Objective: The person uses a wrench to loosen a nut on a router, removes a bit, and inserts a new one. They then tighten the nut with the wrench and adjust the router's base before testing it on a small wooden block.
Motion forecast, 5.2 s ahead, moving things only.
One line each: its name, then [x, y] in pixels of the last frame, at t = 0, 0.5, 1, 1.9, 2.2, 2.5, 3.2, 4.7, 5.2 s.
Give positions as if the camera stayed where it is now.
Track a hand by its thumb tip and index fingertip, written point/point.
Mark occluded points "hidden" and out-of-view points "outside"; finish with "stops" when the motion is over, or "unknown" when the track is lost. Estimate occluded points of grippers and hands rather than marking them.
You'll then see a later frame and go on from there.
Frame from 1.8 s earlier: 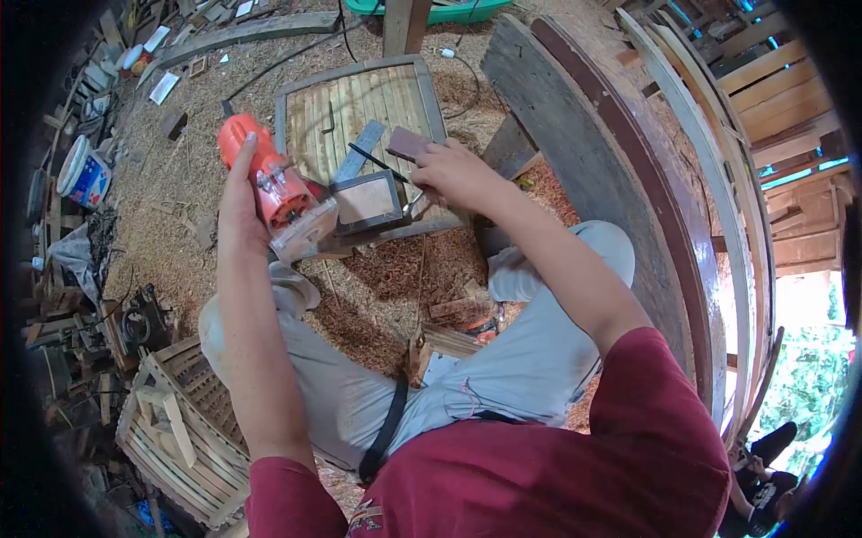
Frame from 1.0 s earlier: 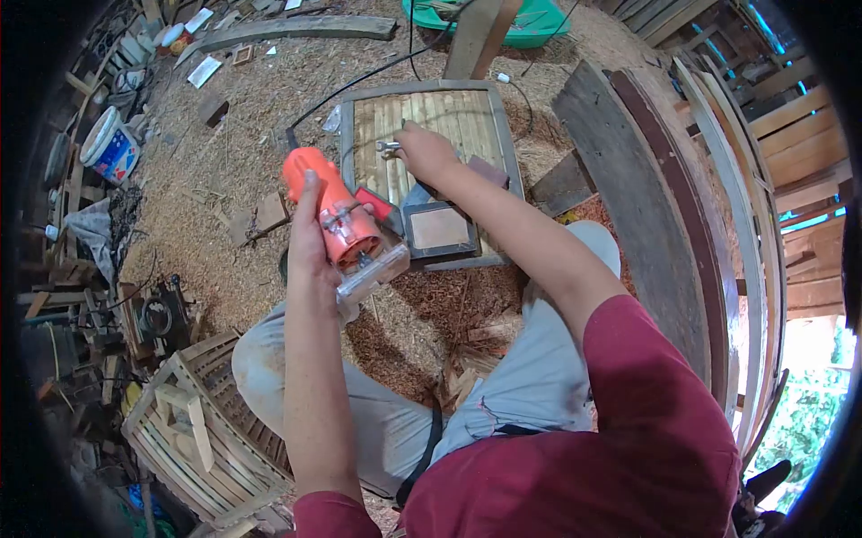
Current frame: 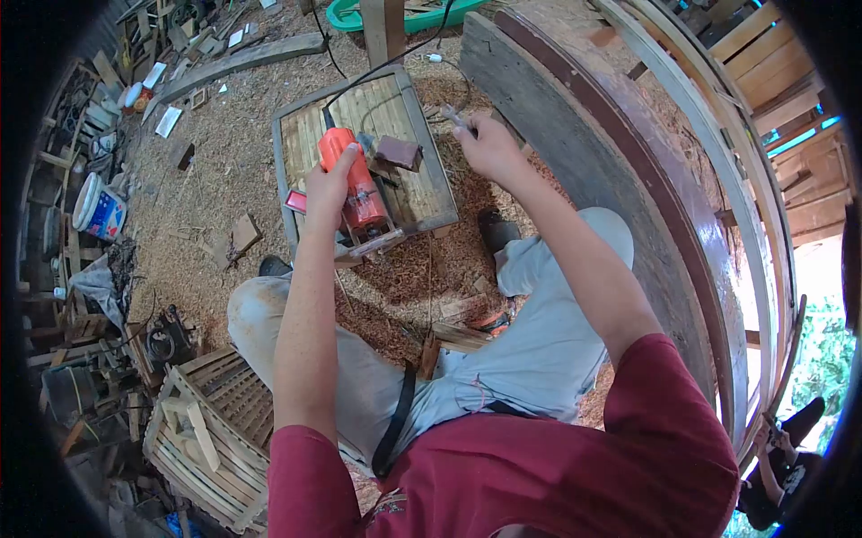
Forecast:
orange trim router with clear base: [354, 188] [358, 192] [366, 197] [361, 200] [361, 199] [374, 194] [417, 172] [417, 179] [417, 179]
silver combination wrench: [459, 122] [445, 124] [440, 127] [416, 129] [409, 123] [425, 114] [511, 103] [442, 151] [468, 164]
black hex key: hidden hidden hidden [405, 160] [398, 155] [415, 146] [496, 127] [418, 175] [356, 177]
left hand: [353, 146]/[348, 161] [357, 152]/[350, 175] [363, 159]/[349, 188] [332, 162]/[331, 181] [354, 185]/[334, 180] [386, 179]/[341, 176] [431, 160]/[386, 148] [410, 189]/[404, 180] [349, 173]/[356, 178]
right hand: [456, 131]/[464, 134] [444, 132]/[452, 137] [435, 134]/[445, 135] [410, 137]/[414, 152] [402, 130]/[403, 147] [419, 122]/[417, 136] [502, 105]/[496, 120] [431, 145]/[427, 156] [457, 147]/[450, 154]

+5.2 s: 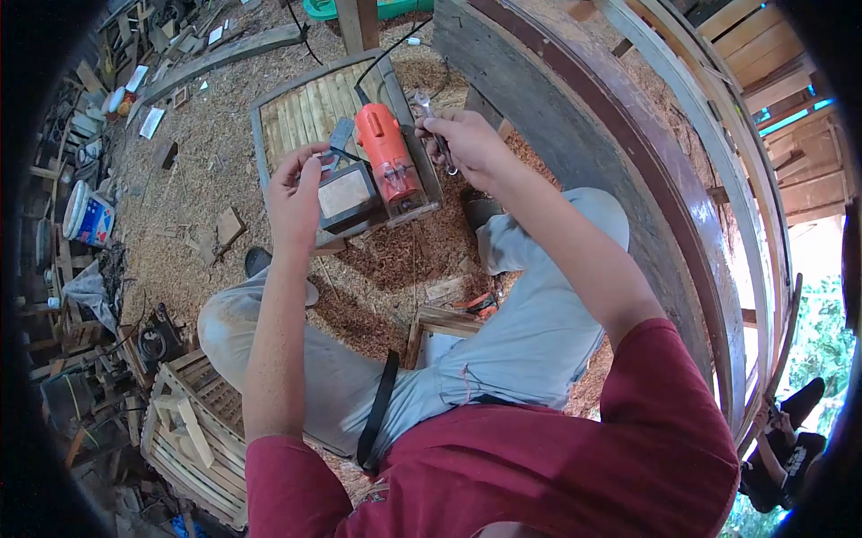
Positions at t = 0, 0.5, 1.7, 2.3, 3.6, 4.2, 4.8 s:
silver combination wrench: [438, 137] [452, 149] [447, 140] [425, 139] [415, 150] [433, 153] [437, 120]
black hex key: [323, 156] [355, 180] [363, 174] [378, 176] [380, 174] stops
left hand: [316, 153]/[323, 158] [348, 182]/[348, 184] [368, 180]/[360, 174] [378, 183]/[366, 186] [381, 177]/[377, 180] [385, 176]/[378, 171] [388, 176]/[378, 169]
right hand: [426, 120]/[419, 129] [441, 131]/[432, 136] [434, 123]/[428, 129] [421, 146]/[424, 153] [411, 163]/[416, 153] [433, 141]/[412, 138] [421, 134]/[428, 131]

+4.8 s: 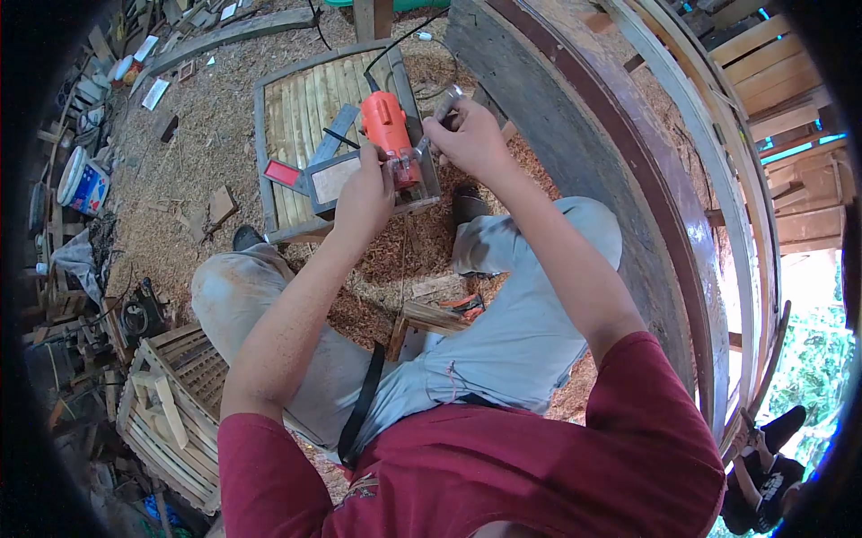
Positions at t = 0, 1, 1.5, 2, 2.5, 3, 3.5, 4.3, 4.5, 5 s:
silver combination wrench: [443, 114] [438, 180] [428, 193] [417, 193] [409, 191] [407, 192] [401, 184] [415, 141] [418, 131] [423, 140]
black hex key: [385, 161] [385, 166] [384, 168] [380, 180] [379, 178] stops
left hand: [388, 166]/[378, 158] [406, 190]/[384, 161] [410, 198]/[385, 160] [406, 210]/[387, 158] stops
right hand: [425, 126]/[432, 124] [426, 183]/[427, 166] [422, 188]/[418, 175] [429, 203]/[417, 174] [420, 207]/[413, 175] [418, 201]/[411, 174] [415, 193]/[408, 173] [410, 143]/[411, 143] [409, 134]/[409, 141] [417, 145]/[419, 145]

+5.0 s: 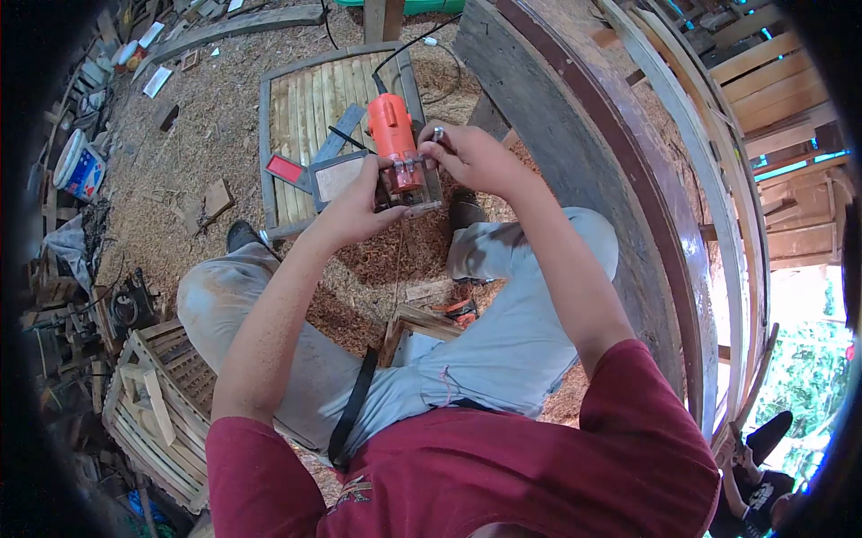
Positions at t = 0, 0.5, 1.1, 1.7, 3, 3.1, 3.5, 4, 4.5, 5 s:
silver combination wrench: [432, 144] [435, 161] [435, 202] [435, 208] [425, 206] [420, 205] [414, 206] [420, 184] [415, 138] [410, 134]
left hand: [405, 211]/[391, 163] [404, 213]/[390, 165] [404, 211]/[387, 164] [405, 210]/[385, 179] [395, 210]/[382, 179] [396, 210]/[383, 180] [393, 212]/[380, 184] [394, 210]/[386, 176] stops
right hand: [427, 148]/[428, 148] [432, 169]/[428, 160] [451, 205]/[428, 193] [447, 208]/[418, 196] [432, 211]/[412, 190] [429, 207]/[405, 182] [412, 208]/[405, 181] [408, 182]/[410, 169] [402, 141]/[407, 149] [399, 138]/[405, 146]

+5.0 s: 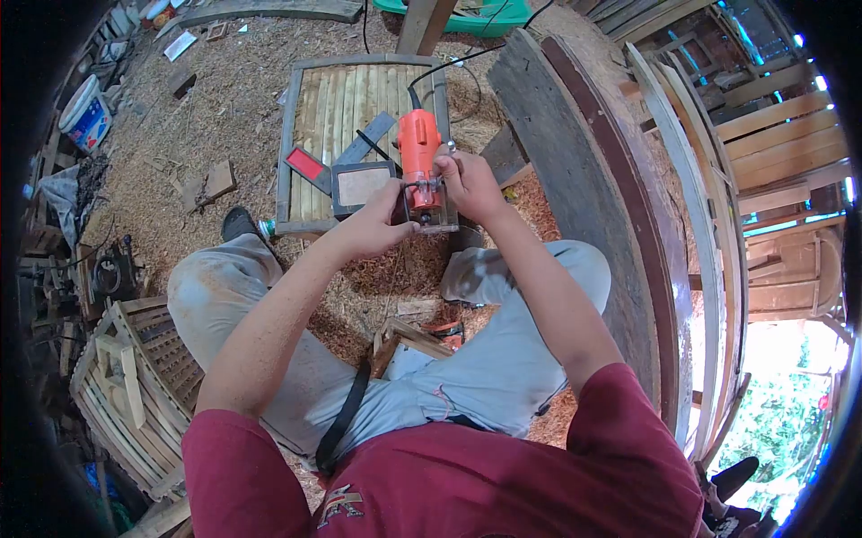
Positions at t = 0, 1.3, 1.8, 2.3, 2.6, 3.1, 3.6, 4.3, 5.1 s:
silver combination wrench: [447, 156] [446, 219] [444, 232] [446, 232] [448, 228] [457, 199] [456, 157] [464, 198] [460, 223]
right hand: [437, 158]/[438, 166] [450, 217]/[443, 199] [443, 229]/[438, 209] [446, 226]/[437, 201] [449, 226]/[438, 197] [452, 199]/[446, 186] [447, 153]/[447, 166] [449, 196]/[449, 184] [443, 212]/[441, 199]

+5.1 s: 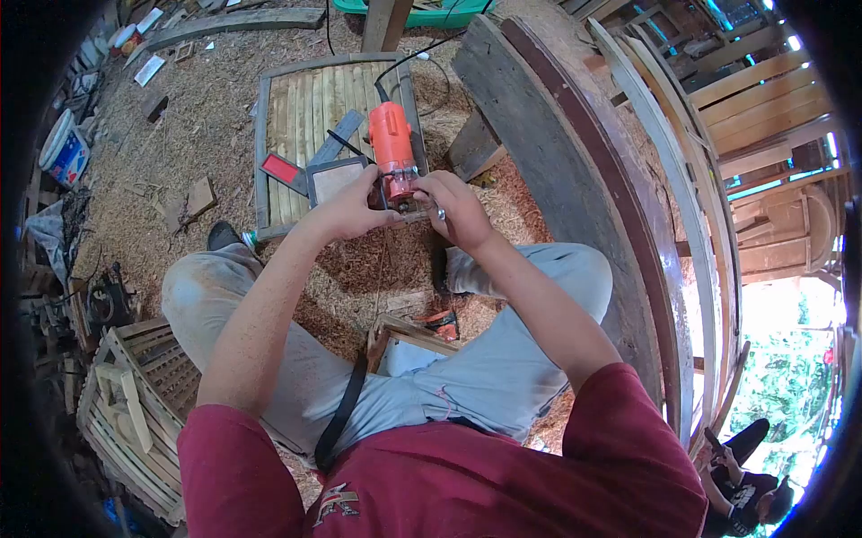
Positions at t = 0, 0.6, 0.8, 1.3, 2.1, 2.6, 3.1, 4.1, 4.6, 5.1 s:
orange trim router with clear base: [395, 156] [390, 155] [389, 153] [391, 154] [392, 159] [392, 159] [386, 150] [464, 126] [480, 119] [429, 147]
silver combination wrench: [435, 207] [428, 212] [419, 213] [429, 172] [467, 142] [343, 130] [330, 118] [330, 118] [330, 118] hidden
black hex key: [381, 183] [379, 184] [378, 184] [380, 185] [377, 181] [334, 170] hidden hidden hidden hidden
left hand: [399, 222]/[385, 178] [396, 223]/[383, 176] [394, 222]/[380, 177] [390, 222]/[378, 178] [379, 191]/[373, 187] [333, 174]/[332, 173] [320, 147]/[312, 132] [411, 161]/[399, 164] [412, 147]/[406, 147] [391, 112]/[385, 88]
right hand: [417, 198]/[414, 186] [409, 204]/[405, 184] [410, 215]/[404, 183] [414, 176]/[412, 174] [446, 136]/[434, 151] [356, 132]/[341, 120] [371, 133]/[399, 108] [445, 103]/[438, 103] [449, 98]/[442, 94] [391, 145]/[401, 121]

